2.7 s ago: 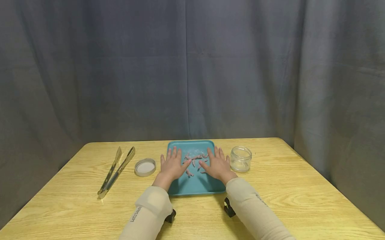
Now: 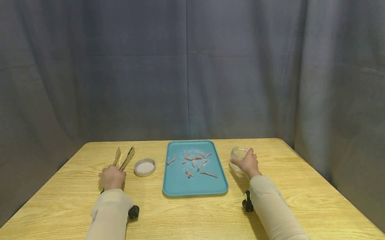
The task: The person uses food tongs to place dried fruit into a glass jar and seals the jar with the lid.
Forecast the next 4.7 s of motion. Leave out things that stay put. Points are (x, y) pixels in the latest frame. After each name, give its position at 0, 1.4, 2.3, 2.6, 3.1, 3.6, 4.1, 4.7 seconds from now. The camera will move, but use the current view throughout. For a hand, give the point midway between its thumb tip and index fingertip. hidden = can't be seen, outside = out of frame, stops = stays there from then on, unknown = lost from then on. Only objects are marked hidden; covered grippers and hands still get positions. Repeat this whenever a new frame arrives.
metal food tongs: (119, 167) (118, 168) (131, 150) (135, 147) (145, 149) (155, 151) (165, 160) (170, 171)
left hand: (123, 171) (121, 173) (132, 155) (135, 152) (143, 154) (153, 158) (161, 165) (164, 174)

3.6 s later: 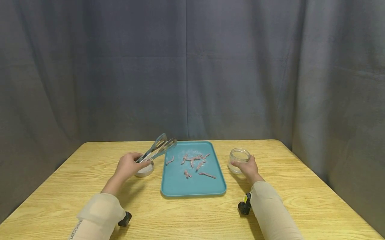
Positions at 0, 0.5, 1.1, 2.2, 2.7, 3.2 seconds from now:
metal food tongs: (153, 151) (164, 161) (169, 171) (170, 174) (170, 173) (169, 168)
short pink dried fruit piece: (187, 175) (187, 175) (187, 175) (188, 173) (188, 172) (187, 164)
left hand: (151, 158) (160, 166) (163, 175) (163, 176) (164, 176) (163, 172)

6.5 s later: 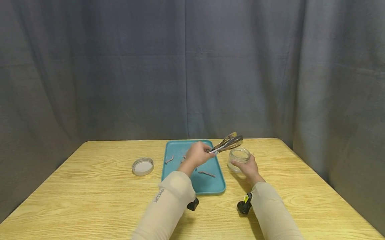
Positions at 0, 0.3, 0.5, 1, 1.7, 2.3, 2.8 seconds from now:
metal food tongs: (222, 147) (228, 151) (227, 152) (228, 153) (229, 155) (214, 147) (200, 144)

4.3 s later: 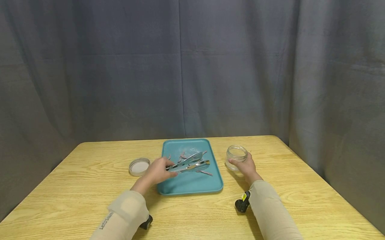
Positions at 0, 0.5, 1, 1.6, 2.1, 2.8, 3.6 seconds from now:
metal food tongs: (186, 165) (187, 170) (185, 171) (184, 170) (182, 164) (182, 148) (189, 141)
long pink dried fruit strip: (204, 173) (204, 173) (206, 172) (204, 170) (202, 162) (200, 140) (199, 168)
left hand: (178, 166) (179, 171) (178, 172) (176, 172) (174, 169) (175, 154) (182, 147)

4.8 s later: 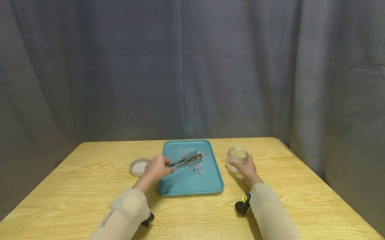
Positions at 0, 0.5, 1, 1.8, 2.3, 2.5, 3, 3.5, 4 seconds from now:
metal food tongs: (182, 162) (182, 166) (182, 167) (180, 165) (177, 159) (177, 156) (180, 150) (187, 146) (196, 145)
long pink dried fruit strip: (199, 169) (199, 169) (199, 169) (198, 167) (196, 157) (196, 149) (200, 141) (208, 137) (217, 135)
left hand: (175, 164) (174, 169) (174, 170) (172, 168) (171, 163) (171, 161) (173, 156) (181, 153) (189, 151)

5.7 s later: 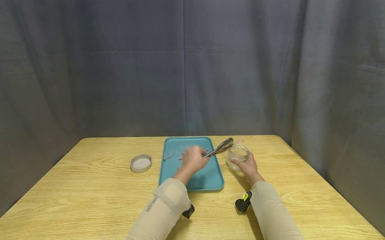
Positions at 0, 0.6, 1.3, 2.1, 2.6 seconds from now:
metal food tongs: (217, 149) (220, 152) (220, 153) (206, 145) (190, 140)
left hand: (209, 154) (210, 156) (211, 157) (199, 152) (184, 146)

